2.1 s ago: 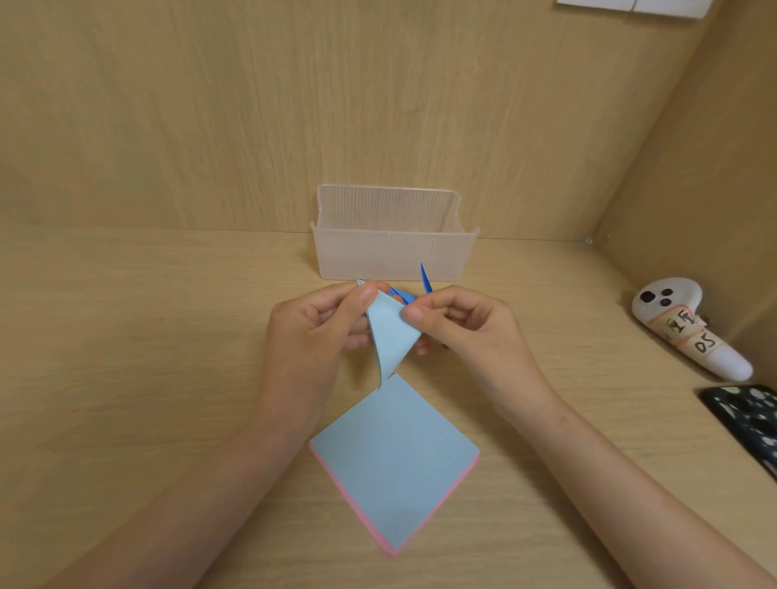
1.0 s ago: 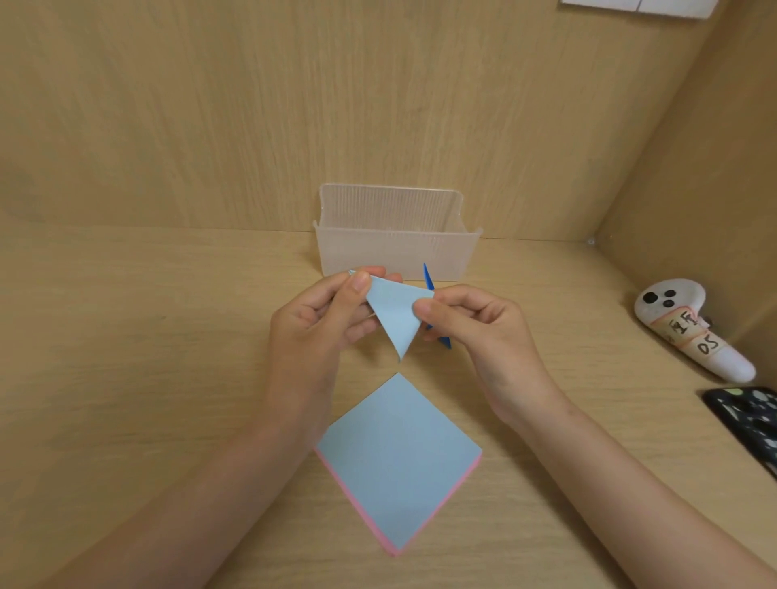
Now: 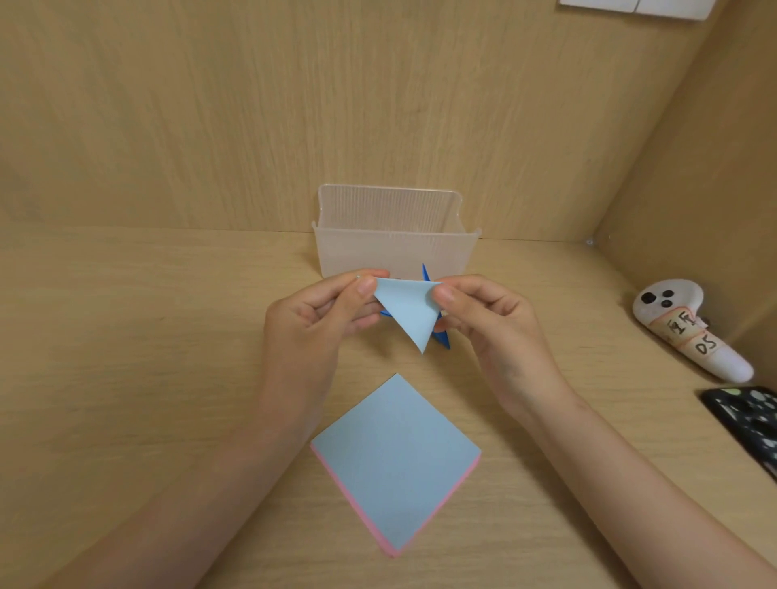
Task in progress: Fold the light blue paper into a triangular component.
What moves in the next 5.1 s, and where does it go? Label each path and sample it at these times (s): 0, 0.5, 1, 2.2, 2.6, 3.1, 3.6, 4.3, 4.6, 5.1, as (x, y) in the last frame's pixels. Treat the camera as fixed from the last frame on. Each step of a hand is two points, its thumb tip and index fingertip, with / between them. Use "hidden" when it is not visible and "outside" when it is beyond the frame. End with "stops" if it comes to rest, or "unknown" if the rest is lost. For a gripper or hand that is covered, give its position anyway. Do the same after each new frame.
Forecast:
light blue folded paper triangle: (413, 306) (413, 307) (412, 308) (389, 354) (381, 340) (366, 328) (368, 329) (356, 324) (386, 351) (353, 324)
left hand: (371, 278)/(383, 270) (371, 281)/(388, 276) (369, 281)/(383, 273) (399, 312)/(402, 319) (384, 293)/(385, 302) (366, 280)/(369, 290) (363, 286)/(367, 292) (355, 278)/(360, 286) (396, 308)/(397, 313) (356, 279)/(358, 287)
right hand: (435, 293)/(429, 293) (430, 292)/(427, 295) (433, 292)/(422, 296) (394, 337)/(396, 338) (398, 335)/(399, 342) (397, 340)/(397, 352) (397, 339)/(403, 351) (411, 317)/(410, 325) (403, 326)/(402, 323) (395, 334)/(398, 341)

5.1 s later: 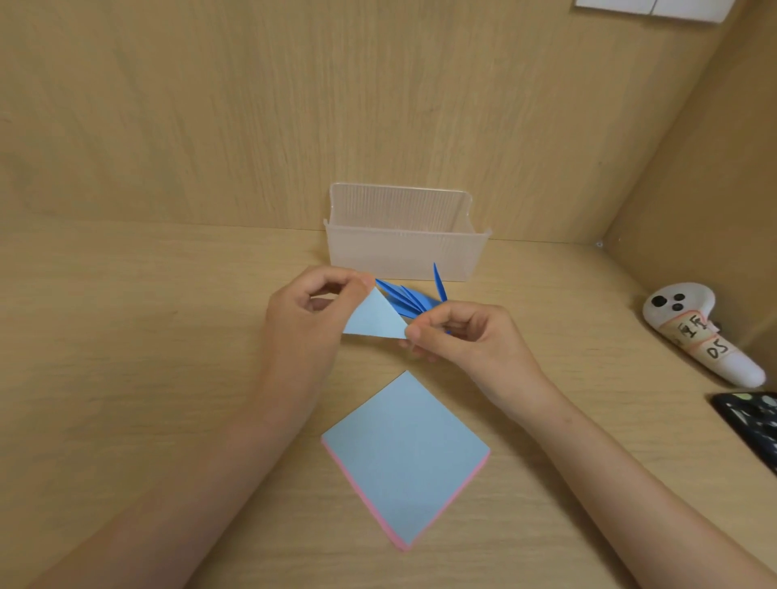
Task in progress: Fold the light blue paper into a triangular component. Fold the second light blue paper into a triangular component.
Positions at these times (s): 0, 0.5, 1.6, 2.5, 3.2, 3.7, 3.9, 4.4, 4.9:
light blue folded paper triangle: (374, 318) (359, 308) (426, 349) (430, 341) (400, 331) stops
light blue paper sheet: (406, 453) (406, 453) (406, 453) (406, 453) (406, 453) (415, 457) (417, 449) (420, 378) (395, 312)
light blue paper sheet: hidden hidden hidden hidden hidden hidden (426, 473) (420, 448) (420, 448)
left hand: (369, 276)/(370, 284) (348, 269)/(349, 275) (420, 329)/(418, 324) (397, 327)/(401, 321) (362, 296)/(370, 289) (392, 315)/(403, 317) (395, 315)/(404, 321) (408, 344)/(415, 332) (375, 302)/(384, 295)
right hand: (406, 332)/(409, 338) (422, 323)/(423, 332) (421, 312)/(422, 318) (433, 308)/(432, 311) (397, 412)/(385, 361) (401, 392)/(411, 384) (400, 371)/(403, 373) (433, 305)/(427, 291) (403, 363)/(394, 329)

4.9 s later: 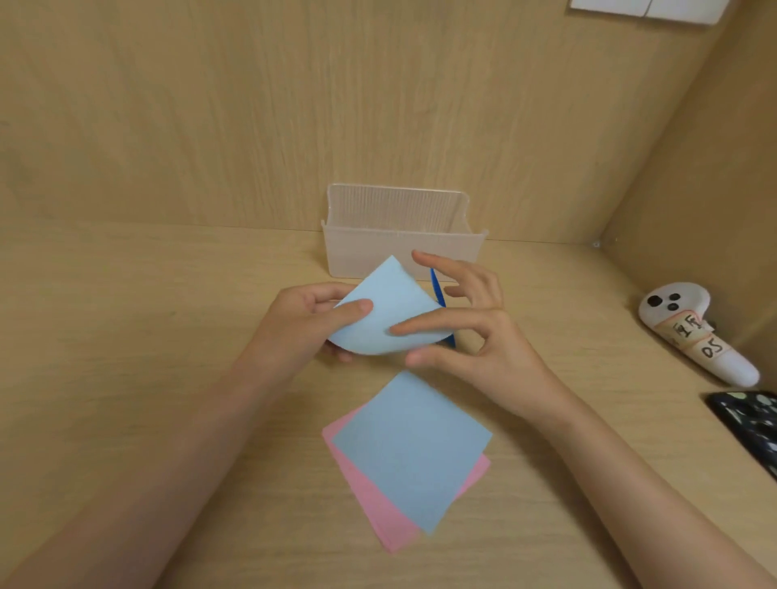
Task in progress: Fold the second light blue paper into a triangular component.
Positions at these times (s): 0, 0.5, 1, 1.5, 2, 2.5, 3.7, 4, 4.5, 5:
light blue paper sheet: (391, 312) (416, 316) (424, 332) (427, 337) (428, 336) (421, 341) (425, 347) (415, 348) stops
left hand: (371, 302)/(380, 296) (390, 292)/(414, 306) (409, 326)/(414, 314) (413, 330)/(422, 318) (415, 326)/(421, 314) (410, 315)/(411, 303) (422, 335)/(422, 319) (408, 310)/(410, 305) (408, 310)/(414, 307) (412, 315)/(410, 307)
right hand: (398, 362)/(390, 329) (431, 305)/(433, 307) (429, 303)/(429, 289) (432, 299)/(432, 308) (431, 299)/(433, 306) (424, 305)/(426, 312) (424, 305)/(426, 315) (421, 310)/(421, 318) stops

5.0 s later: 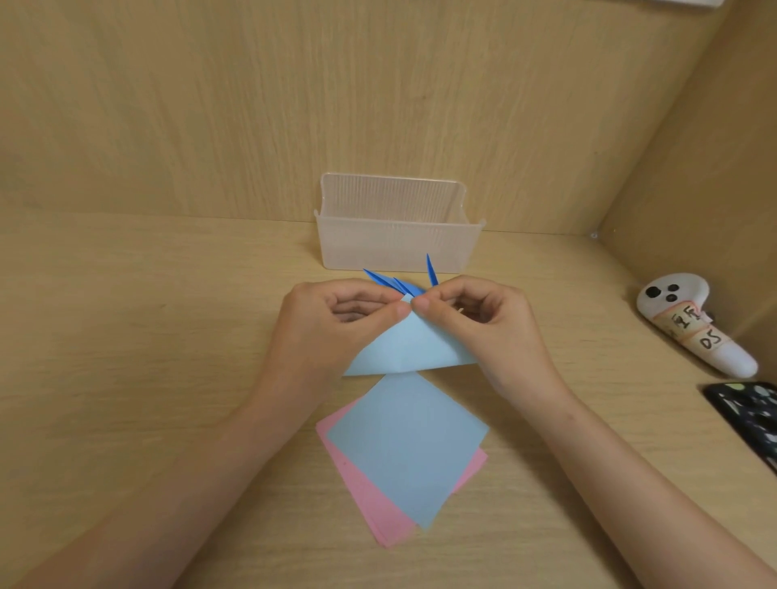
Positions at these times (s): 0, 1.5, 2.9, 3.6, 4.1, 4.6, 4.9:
light blue paper sheet: (409, 342) (401, 283) (402, 288) (387, 310) (346, 279) (364, 289) (386, 307)
left hand: (408, 307)/(406, 298) (368, 265)/(367, 263) (376, 273)/(375, 272) (403, 298)/(398, 294) (361, 256)/(358, 257) (378, 273)/(374, 270) (402, 295)/(398, 292)
right hand: (412, 300)/(416, 309) (417, 296)/(420, 315) (421, 300)/(418, 313) (402, 322)/(406, 331) (389, 339)/(395, 349) (408, 305)/(407, 318) (410, 310)/(410, 317)

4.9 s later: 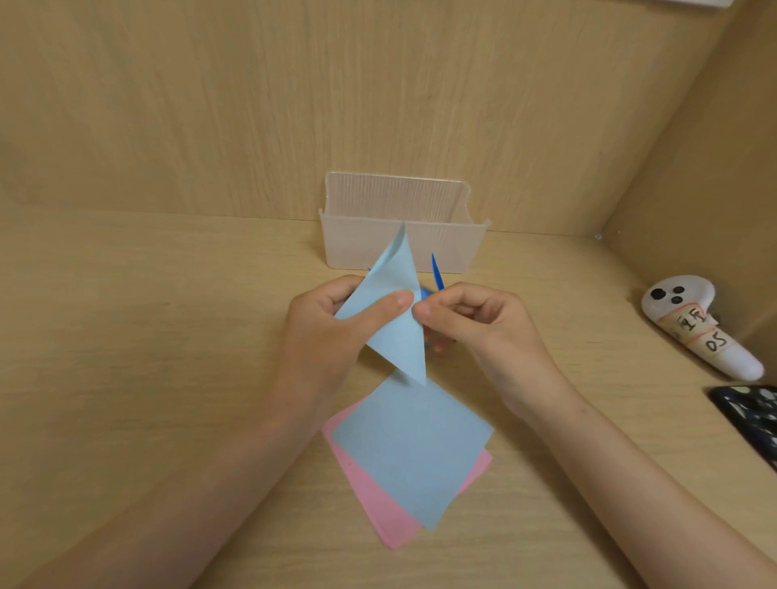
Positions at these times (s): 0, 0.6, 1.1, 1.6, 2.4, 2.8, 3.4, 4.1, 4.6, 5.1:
light blue paper sheet: (392, 307) (384, 326) (377, 337) (377, 345) (381, 353) (379, 355) (395, 318) (397, 316) (391, 331) (323, 272)
left hand: (408, 295)/(404, 292) (416, 304)/(400, 280) (393, 278)/(371, 247) (371, 265)/(350, 236) (359, 270)/(337, 237) (345, 264)/(325, 236) (393, 299)/(396, 290) (396, 298)/(398, 288) (422, 312)/(417, 305) (343, 239)/(339, 250)
right hand: (416, 310)/(416, 317) (405, 323)/(410, 329) (399, 329)/(408, 333) (397, 334)/(406, 338) (397, 336)/(408, 341) (397, 342)/(407, 348) (427, 298)/(420, 292) (438, 290)/(424, 292) (415, 315)/(417, 321) (420, 327)/(421, 332)

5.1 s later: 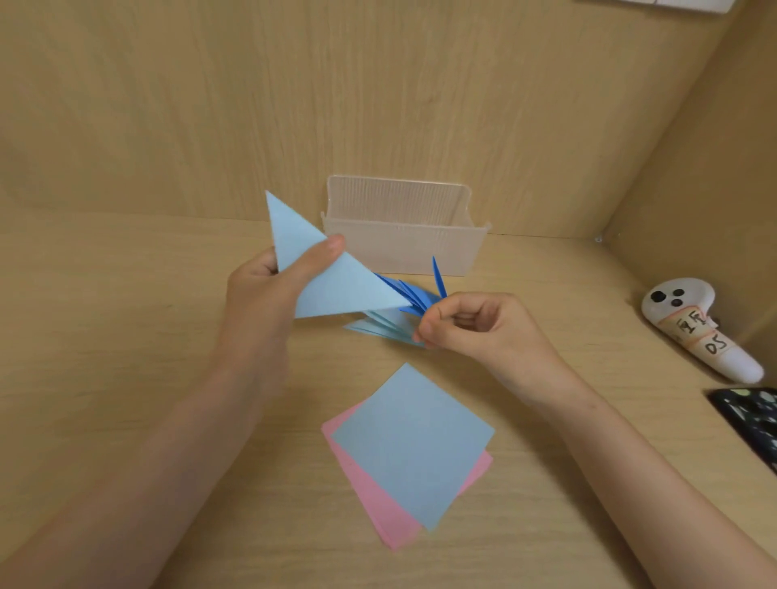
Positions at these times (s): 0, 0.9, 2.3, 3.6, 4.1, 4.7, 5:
light blue paper sheet: (325, 274) (388, 329) (409, 303) (410, 328) (408, 313) (409, 305) (412, 306)
left hand: (345, 242)/(341, 253) (381, 272)/(378, 286) (403, 313)/(422, 292) (392, 283)/(395, 275) (384, 276)/(386, 270) (376, 271)/(377, 264) (377, 273)/(381, 268)
right hand: (421, 329)/(421, 334) (413, 319)/(419, 323) (429, 311)/(426, 305) (421, 307)/(422, 317) (430, 303)/(411, 308) (440, 290)/(418, 295) (438, 292)/(426, 297)

